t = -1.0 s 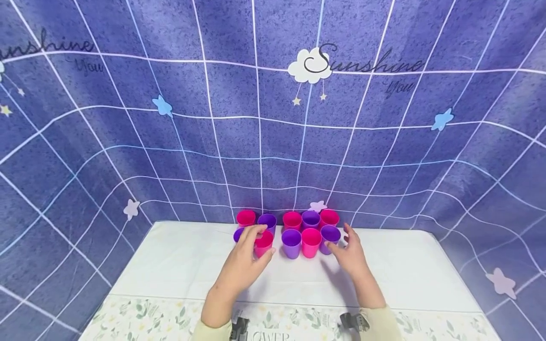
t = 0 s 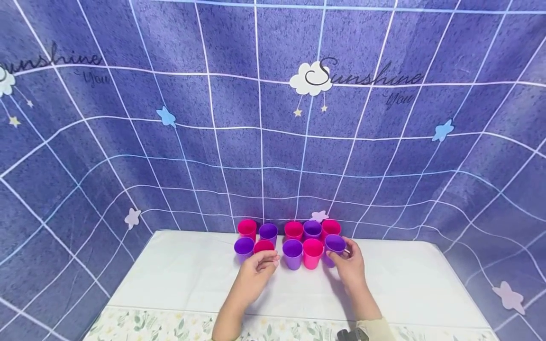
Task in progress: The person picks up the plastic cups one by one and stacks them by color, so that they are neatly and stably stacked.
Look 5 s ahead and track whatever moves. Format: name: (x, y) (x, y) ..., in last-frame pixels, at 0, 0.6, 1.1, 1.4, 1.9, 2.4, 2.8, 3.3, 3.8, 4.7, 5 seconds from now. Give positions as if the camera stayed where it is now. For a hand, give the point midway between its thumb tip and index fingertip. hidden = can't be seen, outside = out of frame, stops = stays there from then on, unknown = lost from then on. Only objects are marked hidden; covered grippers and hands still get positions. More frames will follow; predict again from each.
purple plastic cup: (334, 249) (331, 268) (305, 276) (287, 281) (283, 279) (275, 279) (272, 279) (270, 278) stops
purple plastic cup: (293, 253) (293, 253) (293, 253) (293, 253) (293, 253) (293, 253) (291, 254) (291, 257) (291, 248) (283, 260) (281, 262)
left hand: (272, 257) (276, 268) (281, 276) (279, 278) (277, 281) (268, 282) (266, 282) stops
right hand: (330, 245) (327, 261) (301, 270) (282, 276) (276, 276) (287, 263) (289, 264) (289, 265) (291, 261) (288, 264) (285, 268)

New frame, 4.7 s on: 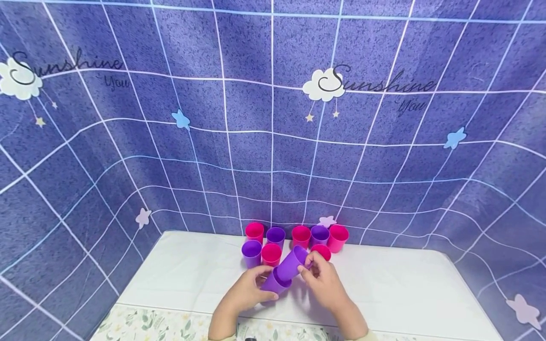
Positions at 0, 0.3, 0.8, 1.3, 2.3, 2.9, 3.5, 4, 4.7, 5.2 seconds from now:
purple plastic cup: (292, 263) (290, 266) (287, 270) stops
right hand: (296, 268) (293, 271) (289, 277) (284, 282) (311, 252) (318, 243) (314, 245) (311, 247) (309, 247) (312, 244)

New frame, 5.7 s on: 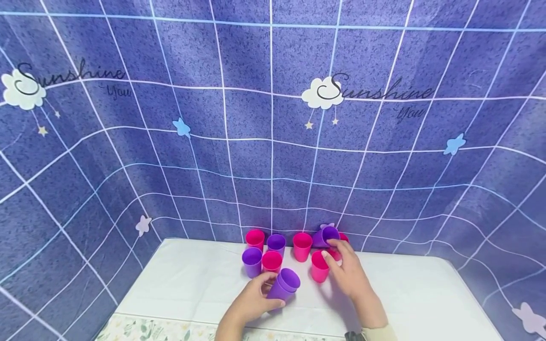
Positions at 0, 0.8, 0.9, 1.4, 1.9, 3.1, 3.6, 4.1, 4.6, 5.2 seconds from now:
purple plastic cup: (281, 290) (280, 288) (280, 288) (281, 287) (281, 287) (279, 298) (274, 301) (265, 300) stops
purple plastic cup: (288, 280) (288, 279) (288, 279) (290, 277) (288, 277) (284, 286) (276, 293) (266, 292) stops
purple plastic cup: (326, 237) (326, 236) (326, 239) (313, 252) (302, 260) (287, 275) (277, 283) (267, 283) stops
left hand: (276, 290) (275, 288) (275, 287) (276, 285) (276, 286) (275, 292) (270, 298) (262, 297) stops
right hand: (320, 247) (330, 244) (332, 244) (322, 252) (312, 256) (289, 281) (281, 286) (278, 253) (268, 245) (268, 243)

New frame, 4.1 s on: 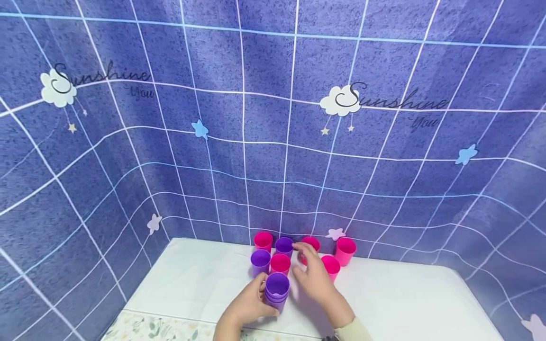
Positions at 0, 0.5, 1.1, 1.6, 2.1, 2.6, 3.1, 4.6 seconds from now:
purple plastic cup: (284, 246) (284, 246) (283, 245) (283, 243) (289, 238) (295, 237) (303, 237) (294, 266)
right hand: (288, 255) (278, 247) (277, 245) (281, 244) (289, 241) (291, 248) (301, 249) (283, 261)

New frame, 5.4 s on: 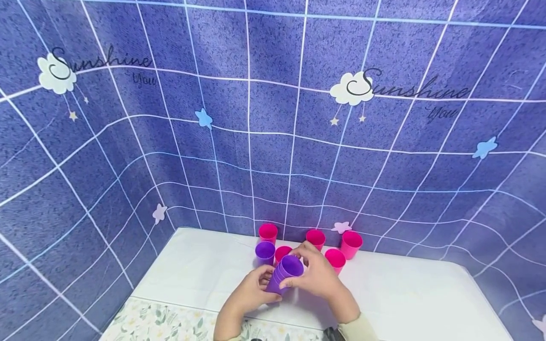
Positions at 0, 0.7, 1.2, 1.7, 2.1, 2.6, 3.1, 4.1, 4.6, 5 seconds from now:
purple plastic cup: (276, 286) (272, 290) (269, 294) (268, 294) (268, 293) (268, 293) (268, 294) (273, 283) (277, 284) (282, 288)
purple plastic cup: (281, 279) (274, 285) (269, 288) (269, 288) (269, 288) (269, 287) (268, 288) (276, 280) (280, 280) (286, 282)
purple plastic cup: (284, 275) (275, 280) (269, 283) (269, 283) (269, 283) (270, 282) (269, 283) (280, 276) (282, 277) (289, 278)
purple plastic cup: (291, 268) (278, 271) (270, 274) (270, 275) (270, 274) (271, 274) (270, 274) (284, 271) (286, 272) (292, 273)
purple plastic cup: (265, 253) (265, 253) (265, 253) (265, 253) (263, 253) (265, 247) (271, 239) (303, 247) (308, 258) (307, 263)
right hand: (277, 273) (270, 265) (268, 245) (260, 250) (257, 253) (260, 239) (270, 234) (301, 240) (306, 249) (301, 255)

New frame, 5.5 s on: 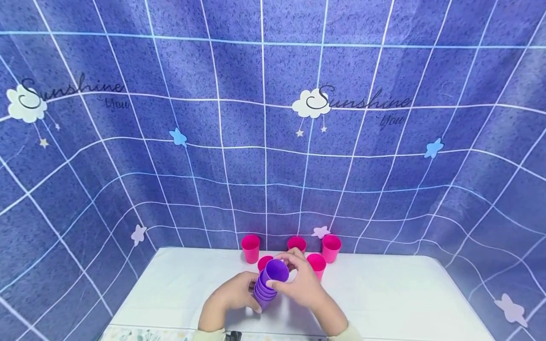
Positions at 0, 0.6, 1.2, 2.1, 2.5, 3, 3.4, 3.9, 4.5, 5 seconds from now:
purple plastic cup: (265, 292) (260, 293) (253, 294) stops
purple plastic cup: (268, 287) (261, 289) (252, 289) stops
purple plastic cup: (270, 282) (262, 285) (252, 284) stops
purple plastic cup: (276, 273) (264, 279) (252, 275) stops
pink plastic cup: (317, 266) (317, 266) (317, 266) (315, 268) (315, 268) (313, 269) (312, 270) (309, 277) (304, 279) (299, 281)
left hand: (260, 301) (260, 298) (249, 294) (250, 263) (268, 257) (304, 272) (300, 272) (303, 278) (297, 277) (296, 280)
right hand: (264, 272) (254, 278) (296, 253) (305, 260) (305, 261) (305, 263) (304, 263) (300, 269) (295, 275) (288, 280)

